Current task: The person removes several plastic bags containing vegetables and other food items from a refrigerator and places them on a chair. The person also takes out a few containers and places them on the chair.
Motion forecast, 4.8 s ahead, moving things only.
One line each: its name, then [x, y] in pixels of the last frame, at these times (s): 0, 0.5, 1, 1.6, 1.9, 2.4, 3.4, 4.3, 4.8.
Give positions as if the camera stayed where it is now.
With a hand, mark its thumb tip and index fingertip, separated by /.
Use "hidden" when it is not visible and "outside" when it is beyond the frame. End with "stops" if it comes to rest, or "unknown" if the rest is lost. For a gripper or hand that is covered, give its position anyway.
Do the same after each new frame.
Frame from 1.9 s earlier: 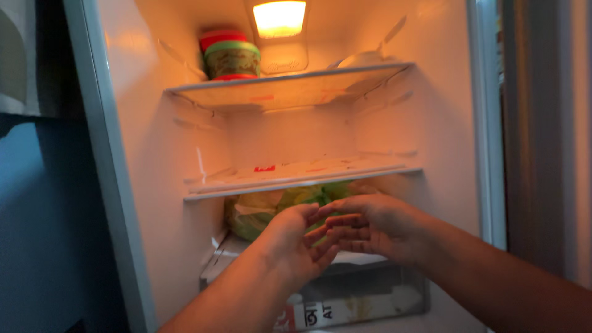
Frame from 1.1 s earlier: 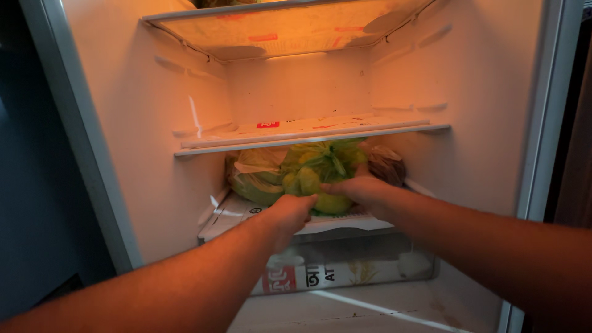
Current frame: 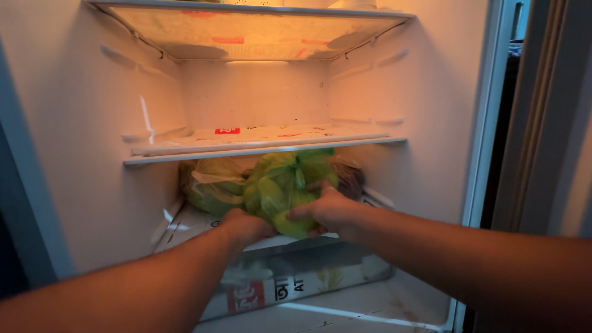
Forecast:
green plastic bag of yellow-green fruit: [289, 192] [297, 196] [283, 210] [287, 211] [278, 217] [281, 218] [274, 241] [443, 216] hidden
left hand: [277, 225]/[268, 222] [278, 208]/[269, 209] [255, 211]/[249, 216] [258, 207]/[262, 233] [212, 199]/[252, 232] [229, 196]/[259, 211] [198, 215]/[239, 232] [346, 169]/[389, 191] unknown
right hand: [289, 215]/[308, 190] [297, 176]/[305, 172] [292, 201]/[324, 165] [298, 183]/[303, 199] [321, 172]/[298, 194] [317, 182]/[304, 201] [317, 208]/[292, 213] [557, 172]/[484, 164] unknown

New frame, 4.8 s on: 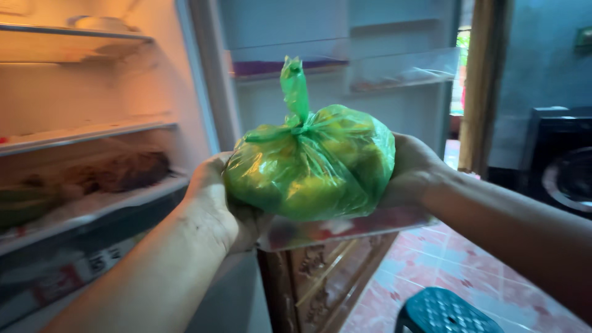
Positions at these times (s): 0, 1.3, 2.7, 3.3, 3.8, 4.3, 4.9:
green plastic bag of yellow-green fruit: [311, 166] outside outside outside outside outside hidden
left hand: [240, 153]/[261, 153] outside outside outside outside outside [513, 251]/[522, 262]

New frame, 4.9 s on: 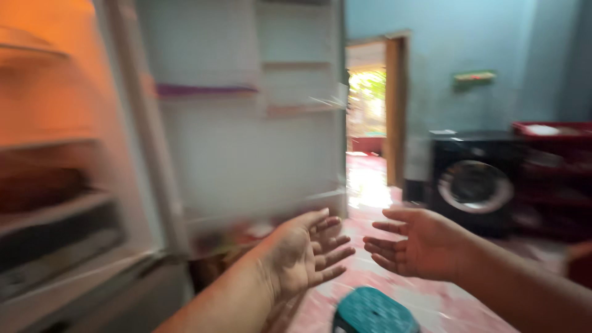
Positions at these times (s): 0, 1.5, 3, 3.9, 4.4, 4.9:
left hand: [321, 211]/[337, 220] outside outside outside outside outside
right hand: [387, 213]/[377, 226] outside outside outside outside outside

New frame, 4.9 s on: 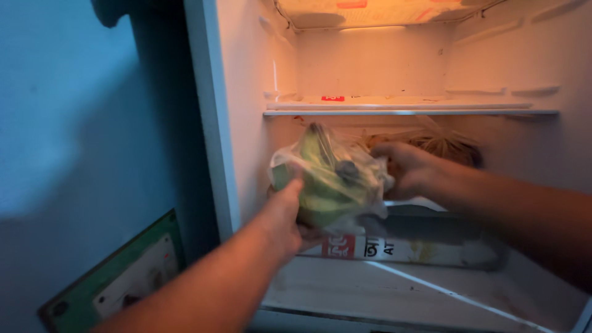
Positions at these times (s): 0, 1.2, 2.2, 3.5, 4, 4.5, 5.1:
clear plastic bag of green bananas: [328, 180] [550, 266] hidden hidden hidden hidden hidden
left hand: [300, 166]/[309, 179] [415, 180]/[464, 217] unknown
right hand: [369, 152]/[358, 162] outside unknown

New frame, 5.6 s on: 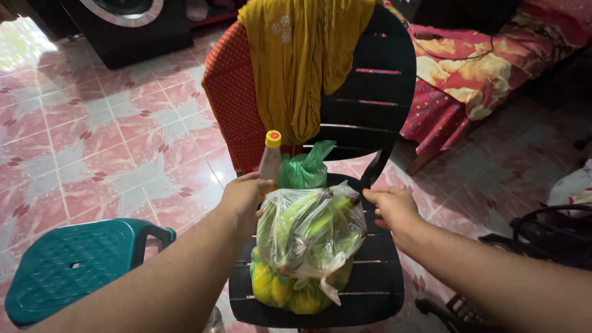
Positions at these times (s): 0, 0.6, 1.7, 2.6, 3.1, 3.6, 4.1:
left hand: [271, 184]/[265, 174] [153, 108]/[191, 117] unknown
right hand: [366, 192]/[370, 194] [265, 75]/[260, 95] unknown

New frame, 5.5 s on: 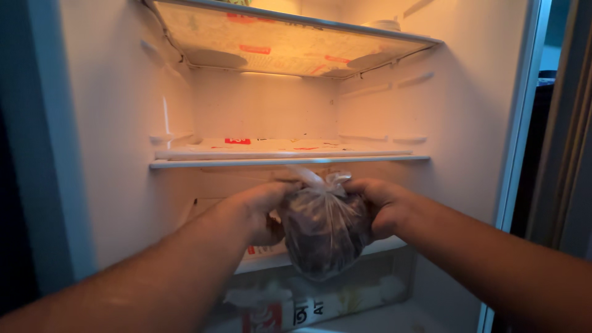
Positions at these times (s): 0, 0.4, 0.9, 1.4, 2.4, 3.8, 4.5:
knotted clear plastic bag of dark brown food: [324, 227] [336, 215] [416, 242] outside hidden hidden hidden
left hand: [299, 181]/[304, 196] [306, 174]/[325, 189] [381, 189]/[410, 209] outside unknown
right hand: [336, 185]/[321, 198] [360, 167]/[345, 179] [461, 183]/[451, 192] outside unknown

